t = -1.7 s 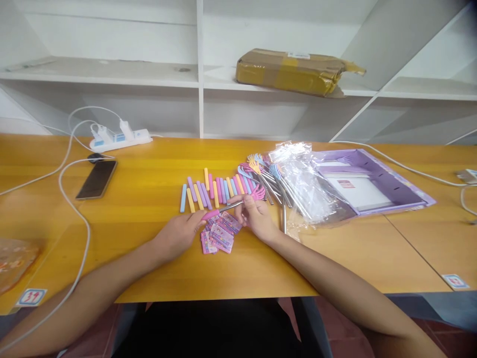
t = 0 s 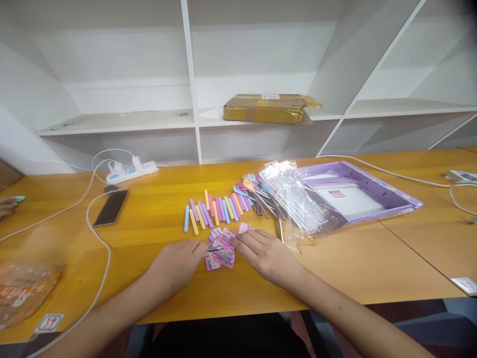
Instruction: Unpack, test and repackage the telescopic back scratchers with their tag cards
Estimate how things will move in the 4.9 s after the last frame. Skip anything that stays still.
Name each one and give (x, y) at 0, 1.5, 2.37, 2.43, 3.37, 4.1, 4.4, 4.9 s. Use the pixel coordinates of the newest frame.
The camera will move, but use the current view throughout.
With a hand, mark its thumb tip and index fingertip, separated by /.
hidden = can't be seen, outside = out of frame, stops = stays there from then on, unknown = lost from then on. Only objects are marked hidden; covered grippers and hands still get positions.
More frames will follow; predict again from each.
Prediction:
pink telescopic back scratcher: (215, 249) (242, 244) (229, 261) (229, 260) (258, 245) (246, 237) (233, 250) (228, 253)
left hand: (199, 251)/(199, 258) (177, 261)/(190, 253) (208, 267)/(208, 264) (208, 267)/(208, 264) (132, 256)/(135, 255) (153, 259)/(171, 254) (195, 262)/(212, 254) (201, 266)/(204, 271)
right hand: (243, 248)/(232, 244) (297, 240)/(294, 243) (251, 254)/(251, 268) (251, 254)/(251, 270) (378, 240)/(383, 254) (325, 224)/(324, 233) (258, 245)/(260, 248) (253, 244)/(257, 255)

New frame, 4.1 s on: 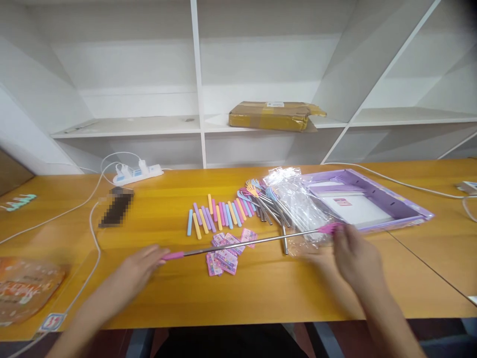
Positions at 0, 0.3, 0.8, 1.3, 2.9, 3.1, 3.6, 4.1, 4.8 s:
pink telescopic back scratcher: (250, 243) (236, 255) (231, 259) (226, 261) (250, 243) (233, 235) (213, 211) (201, 204) (218, 205)
clear plastic packaging sleeve: hidden hidden hidden hidden hidden hidden hidden (303, 202) (314, 199)
left hand: (156, 261)/(174, 257) (197, 266)/(215, 258) (203, 270)/(206, 276) (177, 270)/(179, 273) (142, 258)/(143, 266) (173, 251)/(175, 256) (193, 223)/(195, 227) (187, 218)/(188, 223) (207, 229)/(213, 232)
right hand: (330, 232)/(329, 242) (262, 251)/(263, 254) (256, 250)/(260, 262) (273, 250)/(277, 265) unknown

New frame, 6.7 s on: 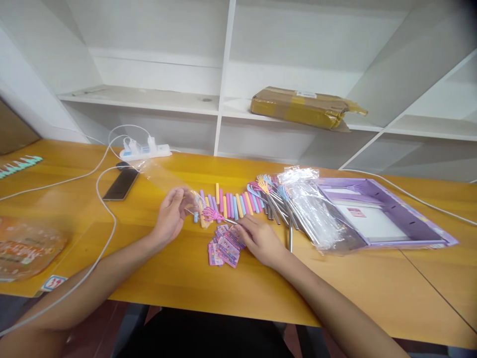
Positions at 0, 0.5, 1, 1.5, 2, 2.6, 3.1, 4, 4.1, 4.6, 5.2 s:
pink telescopic back scratcher: (227, 220) (228, 217) (224, 223) (210, 205) (200, 208) (192, 209) (200, 208) (205, 214) (214, 222) (216, 282) (210, 284)
clear plastic packaging sleeve: (170, 186) (175, 183) (187, 189) (173, 183) (178, 198) (187, 204) (197, 204) (201, 207) (213, 215) (216, 280) (210, 282)
left hand: (186, 190)/(188, 193) (201, 201)/(197, 201) (212, 217)/(211, 213) (193, 194)/(193, 196) (207, 212)/(207, 214) (221, 237)/(224, 237) (215, 225)/(215, 220) (222, 245)/(224, 237) (224, 261)/(226, 254) (220, 239)/(223, 226) (216, 229)/(224, 221)
right hand: (237, 226)/(238, 234) (239, 224)/(237, 227) (233, 231)/(231, 232) (239, 223)/(234, 224) (233, 232)/(233, 224) (224, 253)/(227, 231) (232, 246)/(225, 248) (229, 239)/(224, 229) (233, 235)/(227, 221) (220, 269)/(223, 267) (218, 270)/(223, 273)

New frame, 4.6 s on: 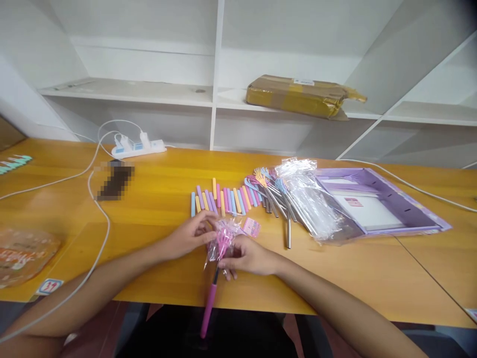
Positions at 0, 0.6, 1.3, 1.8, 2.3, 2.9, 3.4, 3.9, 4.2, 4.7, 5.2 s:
pink telescopic back scratcher: (215, 278) (208, 281) (201, 281) (204, 282) (207, 284) (208, 285) (206, 284) stops
clear plastic packaging sleeve: (215, 276) (208, 279) (201, 279) (204, 280) (207, 282) (208, 283) (206, 282) stops
pink tag card: hidden hidden (236, 234) (229, 229) (226, 231) (224, 233) (222, 228) (217, 221) (216, 220) (221, 225) (215, 221)
left hand: (217, 235)/(221, 222) (213, 225)/(221, 217) (205, 208)/(203, 215) (211, 216)/(211, 222) (219, 228)/(220, 230) (220, 233)/(223, 232) (219, 232)/(221, 233) (217, 225)/(219, 219) (215, 224)/(218, 210) (213, 226)/(222, 218) (213, 225)/(214, 214)
right hand: (218, 265)/(221, 263) (216, 267)/(222, 269) (231, 233)/(241, 230) (234, 226)/(240, 227) (235, 230)/(232, 230) (234, 230)/(226, 224) (226, 233)/(224, 222) (227, 233)/(222, 210) (231, 225)/(222, 219) (234, 226)/(225, 212) (231, 237)/(220, 239)

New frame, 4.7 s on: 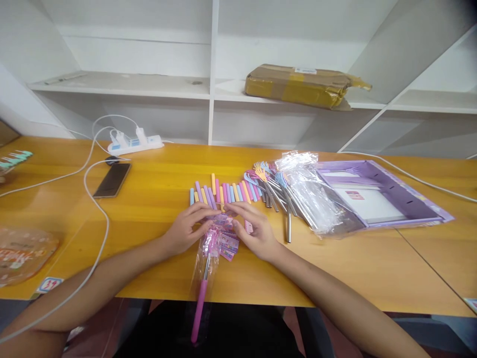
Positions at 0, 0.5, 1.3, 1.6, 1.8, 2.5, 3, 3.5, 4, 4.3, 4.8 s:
pink telescopic back scratcher: (204, 279) (202, 280) (202, 280) (201, 281) (202, 282) (225, 243) (347, 169) hidden hidden hidden hidden
clear plastic packaging sleeve: (204, 276) (203, 276) (203, 276) (202, 277) (203, 278) (223, 240) (345, 166) hidden hidden hidden hidden
pink tag card: (220, 221) (214, 217) (215, 219) (215, 218) (215, 218) (189, 195) (333, 137) hidden hidden hidden hidden
light blue handle grip: (192, 198) (192, 198) (192, 198) (192, 198) (192, 198) (192, 198) (192, 198) (190, 202) (188, 198) (184, 192) (202, 201)
blue-claw telescopic scratcher rod: hidden hidden hidden hidden hidden hidden hidden hidden (290, 194) (289, 191) (319, 175)
left hand: (212, 222)/(221, 214) (212, 222)/(212, 210) (214, 221)/(215, 223) (213, 220)/(215, 219) (212, 220)/(215, 218) (201, 206)/(198, 195) (191, 205)/(194, 210) (188, 201)/(190, 199) (187, 204)/(186, 194) (179, 202)/(180, 192) (200, 204)/(202, 204)
right hand: (233, 222)/(223, 207) (230, 233)/(219, 235) (229, 233)/(213, 221) (226, 234)/(212, 226) (231, 232)/(214, 226) (220, 253)/(221, 253) (346, 177)/(345, 167) (349, 178)/(341, 175) (284, 189)/(289, 189) (283, 189)/(290, 191) (320, 164)/(315, 177)

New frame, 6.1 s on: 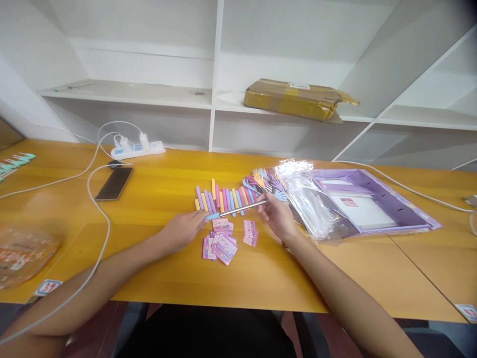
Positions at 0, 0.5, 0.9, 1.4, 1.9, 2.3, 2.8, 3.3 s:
light blue handle grip: (211, 217) (211, 218) (210, 215) (212, 221) (214, 227) (213, 224) (208, 220) (206, 221)
blue-claw telescopic scratcher rod: (249, 206) (250, 209) (245, 207) (243, 212) (237, 221) (235, 217) (227, 219) (221, 220)
left hand: (206, 222)/(210, 219) (205, 221)/(213, 217) (204, 219)/(211, 215) (206, 225)/(215, 219) (208, 231)/(220, 221) (212, 227)/(217, 223) (208, 223)/(212, 220) (204, 224)/(205, 224)
right hand: (267, 192)/(257, 202) (263, 200)/(249, 208) (273, 191)/(260, 191) (255, 205)/(257, 206) (240, 221)/(246, 216) (236, 219)/(243, 213) (239, 221)/(233, 211) (239, 217)/(234, 223)

